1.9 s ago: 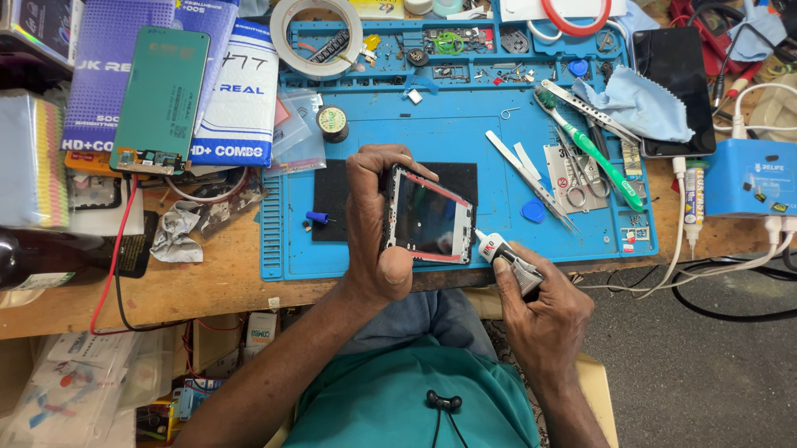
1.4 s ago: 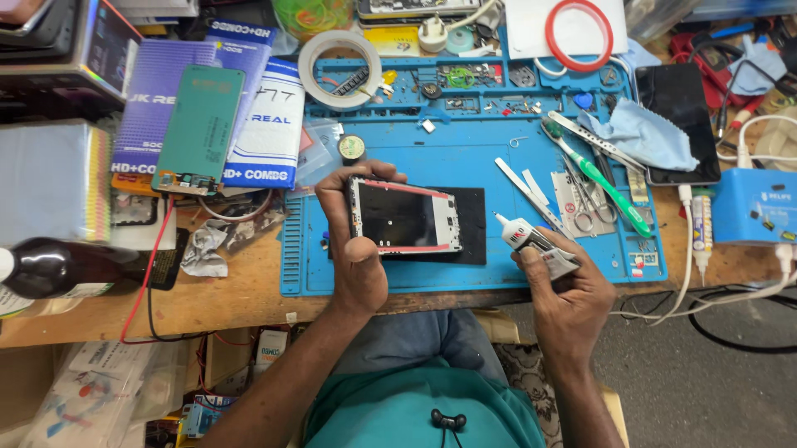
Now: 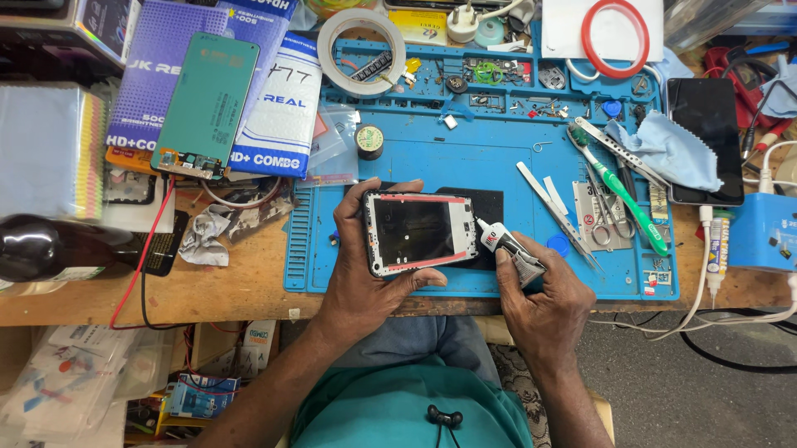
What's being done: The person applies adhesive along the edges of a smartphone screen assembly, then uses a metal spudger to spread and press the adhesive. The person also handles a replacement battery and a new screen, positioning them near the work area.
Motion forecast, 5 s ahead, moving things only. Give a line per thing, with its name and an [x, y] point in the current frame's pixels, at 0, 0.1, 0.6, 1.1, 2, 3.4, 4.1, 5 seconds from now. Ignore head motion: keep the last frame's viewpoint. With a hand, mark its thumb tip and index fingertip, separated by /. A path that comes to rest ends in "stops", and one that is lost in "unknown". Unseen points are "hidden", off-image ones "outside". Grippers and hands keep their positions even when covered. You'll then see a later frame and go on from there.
smartphone frame with red tape strips: [420, 231] [420, 232] [423, 230] [423, 230] [428, 239] [421, 222] [420, 210] [421, 208]
white and black adhesive tube: [512, 253] [511, 252] [512, 257] [519, 264] [526, 282] [549, 282] [413, 237] [408, 238]
left hand: [446, 285]/[381, 184] [447, 286]/[384, 184] [450, 286]/[387, 185] [452, 283]/[388, 184] [456, 293]/[396, 195] [313, 222]/[381, 164] [324, 196]/[382, 157] [323, 196]/[382, 156]
right hand: [502, 254]/[515, 237] [501, 255]/[514, 238] [503, 260]/[514, 246] [509, 268]/[522, 251] [516, 287]/[527, 269] [541, 281]/[546, 264] [406, 249]/[412, 219] [401, 252]/[408, 221]

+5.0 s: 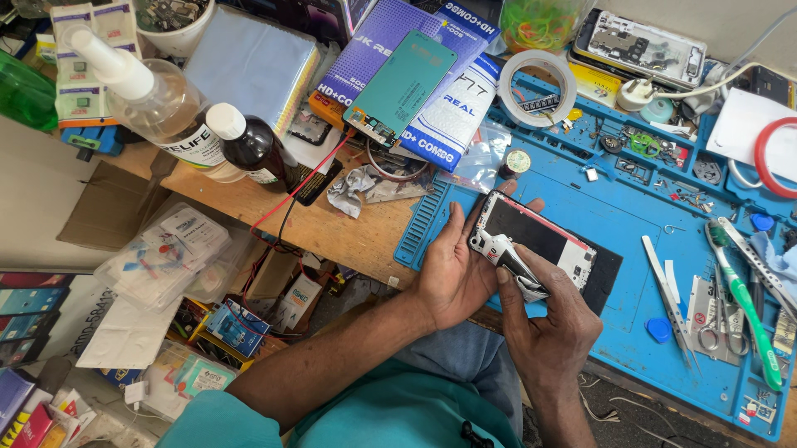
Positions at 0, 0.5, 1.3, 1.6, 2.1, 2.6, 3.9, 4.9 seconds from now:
white and black adhesive tube: [513, 264] [510, 266] [510, 269] [509, 270] [510, 273] [510, 277] [523, 277] [528, 277]
left hand: [450, 198]/[514, 184] [449, 199]/[514, 186] [453, 199]/[515, 184] [455, 199]/[516, 182] [453, 200]/[515, 185] [453, 198]/[519, 184] [440, 190]/[532, 195] [439, 191]/[534, 195]
right hand: [500, 273]/[520, 248] [500, 276]/[517, 251] [499, 279]/[515, 253] [498, 281]/[514, 255] [498, 282]/[514, 258] [498, 287]/[514, 263] [515, 286]/[522, 259] [520, 287]/[529, 261]

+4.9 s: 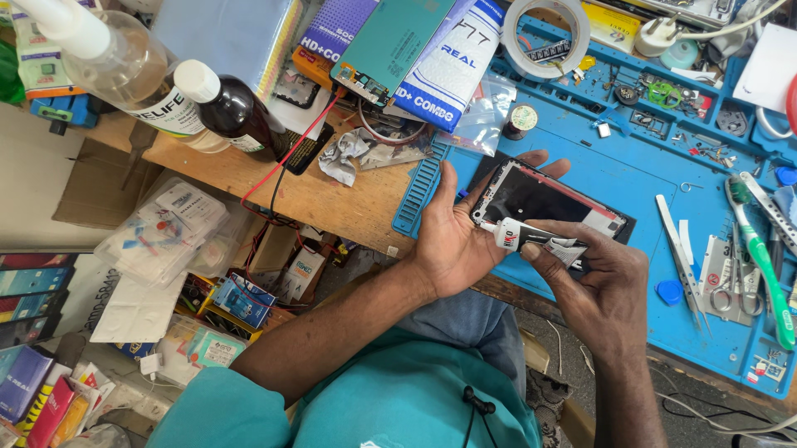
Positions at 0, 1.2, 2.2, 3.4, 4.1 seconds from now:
white and black adhesive tube: [534, 241] [542, 246] [592, 251] [549, 237] [547, 239]
left hand: [440, 152]/[541, 154] [436, 150]/[536, 150] [445, 122]/[541, 138] [468, 104]/[561, 142] [504, 136]/[562, 140]
right hand: [525, 252]/[536, 224] [535, 256]/[544, 229] [584, 260]/[595, 241] [537, 248]/[554, 220] [536, 246]/[552, 220]

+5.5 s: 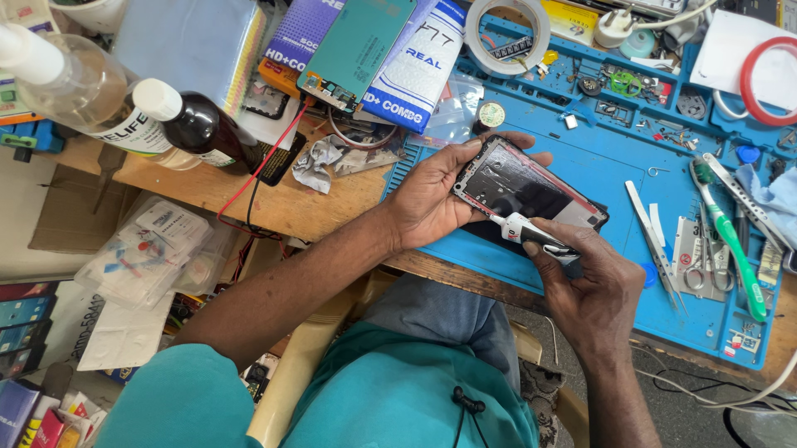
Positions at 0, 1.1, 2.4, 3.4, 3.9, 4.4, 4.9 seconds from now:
white and black adhesive tube: [537, 238] [552, 250] [572, 270] [596, 287] [587, 286] stops
right hand: [530, 246]/[539, 221] [547, 261]/[557, 234] [568, 278]/[576, 255] [588, 293]/[603, 271] [577, 294]/[595, 272] stops

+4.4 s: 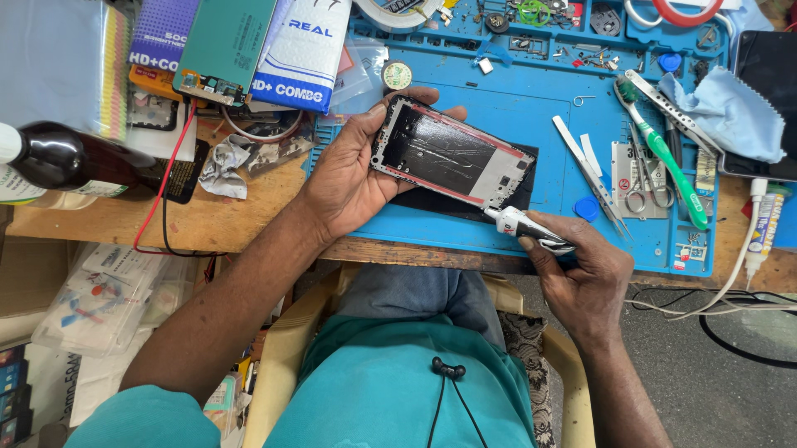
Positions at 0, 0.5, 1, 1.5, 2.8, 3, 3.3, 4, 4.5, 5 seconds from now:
smartphone frame with red tape strips: [451, 154] [452, 155] [451, 154] [451, 155] [447, 160] [453, 165] [454, 172] stops
white and black adhesive tube: [532, 230] [534, 230] [538, 229] [538, 231] [595, 248] [606, 242] [636, 257] [648, 257] [637, 242] [623, 240]
left hand: [380, 102]/[433, 94] [380, 103]/[433, 94] [380, 102]/[433, 93] [379, 102]/[432, 94] [333, 77]/[407, 102] [382, 99]/[402, 115] [388, 117]/[385, 99] [346, 153]/[345, 137] [323, 178]/[324, 153] [353, 167]/[347, 164]
right hand: [525, 240]/[535, 215] [528, 239]/[536, 215] [530, 237]/[541, 213] [531, 238]/[540, 215] [585, 255]/[603, 237] [599, 255]/[612, 232] [637, 272]/[639, 252] [642, 276]/[642, 260] [638, 273]/[635, 251] [614, 256]/[618, 236]

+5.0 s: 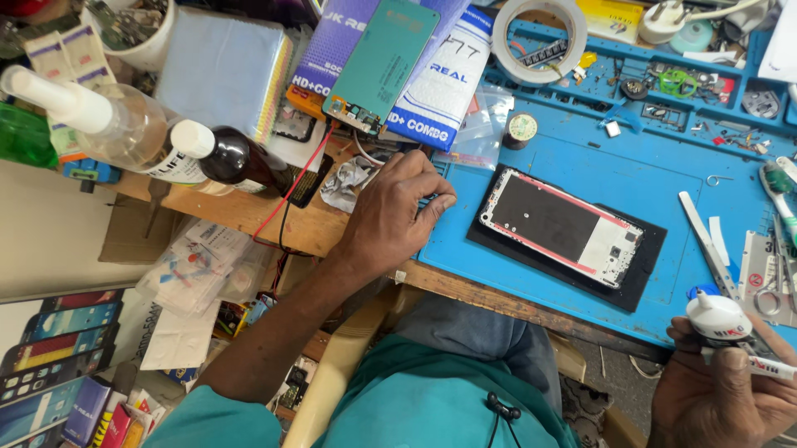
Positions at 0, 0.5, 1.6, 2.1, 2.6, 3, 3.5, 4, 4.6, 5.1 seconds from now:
white and black adhesive tube: [735, 335] [718, 328] [696, 312] [690, 316] [684, 314] [680, 313] [677, 316] [676, 315] [671, 314] [694, 320]
left hand: [453, 201]/[447, 197] [463, 176]/[458, 170] [461, 144]/[466, 136] [552, 122]/[551, 128] [545, 115]/[560, 124] [546, 115]/[566, 121] [551, 146]/[569, 151] [567, 141]/[562, 150] [571, 128]/[584, 133] [548, 110]/[540, 102]
right hand: [721, 350]/[729, 329] [709, 340]/[717, 322] [694, 322]/[696, 302] [687, 329]/[695, 303] [677, 326]/[692, 299] [674, 326]/[688, 298] [670, 329]/[684, 300] [667, 328]/[683, 300] [666, 327]/[679, 300] [683, 329]/[693, 308]

